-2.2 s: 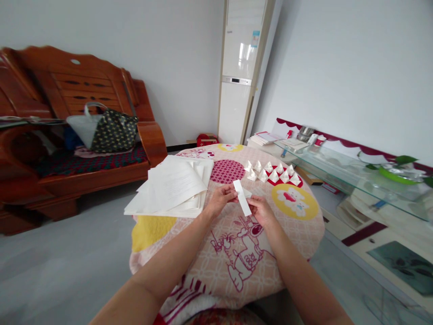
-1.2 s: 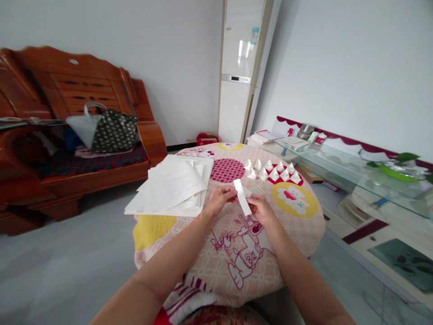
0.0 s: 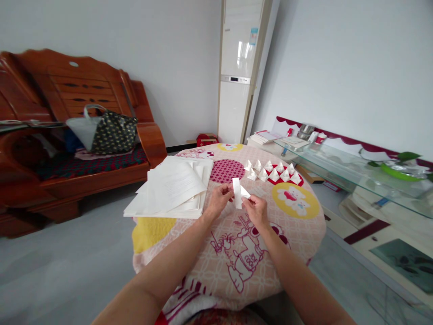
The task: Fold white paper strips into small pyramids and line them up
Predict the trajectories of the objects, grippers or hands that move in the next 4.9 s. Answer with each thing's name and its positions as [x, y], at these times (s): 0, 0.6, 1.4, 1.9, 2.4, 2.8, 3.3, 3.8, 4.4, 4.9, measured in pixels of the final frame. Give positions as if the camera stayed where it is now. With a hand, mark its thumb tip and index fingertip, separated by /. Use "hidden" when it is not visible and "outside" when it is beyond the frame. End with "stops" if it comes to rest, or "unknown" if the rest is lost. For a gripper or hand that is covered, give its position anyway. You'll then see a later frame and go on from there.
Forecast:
folded white paper piece: [239, 193] [240, 199] [238, 206] [240, 205] [240, 203] [241, 205] [242, 207] [242, 204] [242, 207] [248, 202]
left hand: [237, 192]/[234, 194] [240, 197]/[238, 202] [241, 201]/[234, 209] [242, 201]/[237, 206] [242, 205]/[238, 202] [242, 202]/[240, 198] [244, 202]/[240, 203] [242, 197]/[241, 200] [244, 199]/[238, 204] [238, 208]/[242, 205]
right hand: [243, 199]/[245, 207] [247, 201]/[240, 189] [245, 206]/[243, 209] [248, 202]/[248, 205] [246, 201]/[246, 203] [244, 199]/[244, 203] [243, 199]/[245, 205] [246, 197]/[245, 204] [246, 197]/[248, 205] [256, 192]/[260, 201]

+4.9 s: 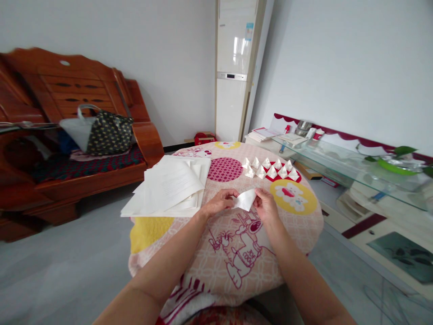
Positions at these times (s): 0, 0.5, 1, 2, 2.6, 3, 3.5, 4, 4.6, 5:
folded white paper piece: [246, 200] [243, 194] [232, 194] [239, 202] [240, 205] [241, 206] [240, 207] [240, 205] stops
left hand: [236, 206]/[239, 202] [233, 194]/[232, 194] [230, 190]/[228, 192] [239, 201]/[238, 195] [238, 201]/[239, 199] [238, 201]/[237, 201] [237, 197]/[239, 198] [241, 194]/[238, 201] [240, 193]/[235, 201] [237, 192]/[232, 199]
right hand: [254, 189]/[258, 198] [255, 190]/[256, 193] [246, 198]/[241, 188] [245, 197]/[244, 198] [243, 195]/[242, 198] [242, 197]/[242, 202] stops

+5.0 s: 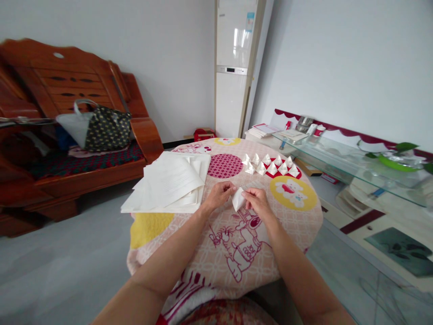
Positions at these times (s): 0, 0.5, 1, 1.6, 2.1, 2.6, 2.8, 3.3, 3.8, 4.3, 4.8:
left hand: [237, 188]/[232, 196] [233, 197]/[229, 202] [232, 198]/[230, 201] [233, 200]/[231, 199] [234, 201]/[233, 199] [234, 202]/[233, 199] [236, 199]/[237, 192] [240, 189]/[235, 193] [240, 189]/[233, 193] [235, 192]/[231, 197] [232, 197]/[231, 198]
right hand: [242, 193]/[244, 200] [242, 200]/[243, 204] [242, 202]/[242, 202] [242, 203]/[242, 203] [242, 202]/[242, 202] [241, 203]/[242, 202] [242, 199]/[244, 198] [246, 192]/[245, 191] [246, 193]/[244, 191] [244, 197]/[244, 202] [245, 202]/[244, 204]

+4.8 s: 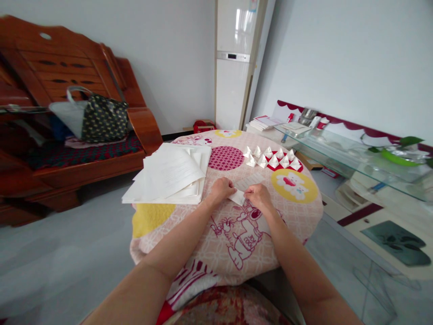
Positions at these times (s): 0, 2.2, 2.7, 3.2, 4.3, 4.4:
folded white paper piece: [237, 196] [232, 195] [233, 196] [237, 196] [244, 186] [243, 182]

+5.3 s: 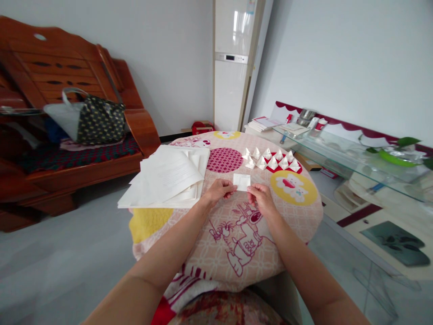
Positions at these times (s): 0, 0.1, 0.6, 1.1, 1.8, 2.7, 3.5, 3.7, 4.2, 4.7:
folded white paper piece: [242, 182] [241, 183] [237, 195] [238, 198] stops
left hand: [240, 188]/[232, 193] [240, 189]/[233, 192] [233, 197]/[229, 201] [227, 197]/[236, 198] [234, 204]/[237, 199] [232, 194]/[228, 198] [231, 195]/[226, 196] [231, 194]/[226, 195] [230, 193]/[225, 193] [237, 196]/[226, 194]
right hand: [247, 187]/[250, 195] [248, 189]/[250, 197] [245, 194]/[249, 201] [246, 199]/[241, 203] [242, 200]/[242, 207] [245, 197]/[245, 202] [244, 197]/[245, 199] [245, 198]/[245, 200] [245, 197]/[246, 200] [248, 198]/[248, 201]

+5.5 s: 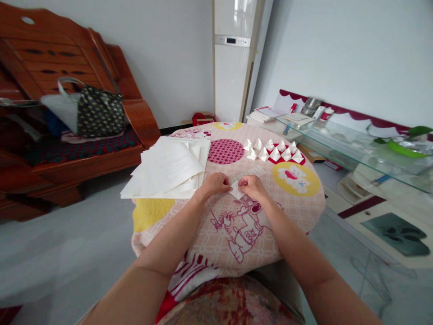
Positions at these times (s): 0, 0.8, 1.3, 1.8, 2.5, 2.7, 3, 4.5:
folded white paper piece: [236, 190] [235, 189] [235, 189] [235, 190] [241, 180] [243, 180] [241, 184] [233, 193]
left hand: [230, 188]/[227, 189] [228, 187]/[229, 185] [228, 189]/[229, 185] [228, 182]/[230, 185] [237, 178]/[232, 181] [240, 182]/[235, 183] [240, 181]/[235, 184] [232, 187]/[237, 188]
right hand: [241, 189]/[238, 187] [234, 189]/[236, 188] [238, 188]/[237, 188] [240, 189]/[237, 188] [244, 178]/[243, 181] [244, 178]/[243, 180] [242, 181]/[242, 185] [237, 199]/[240, 204]

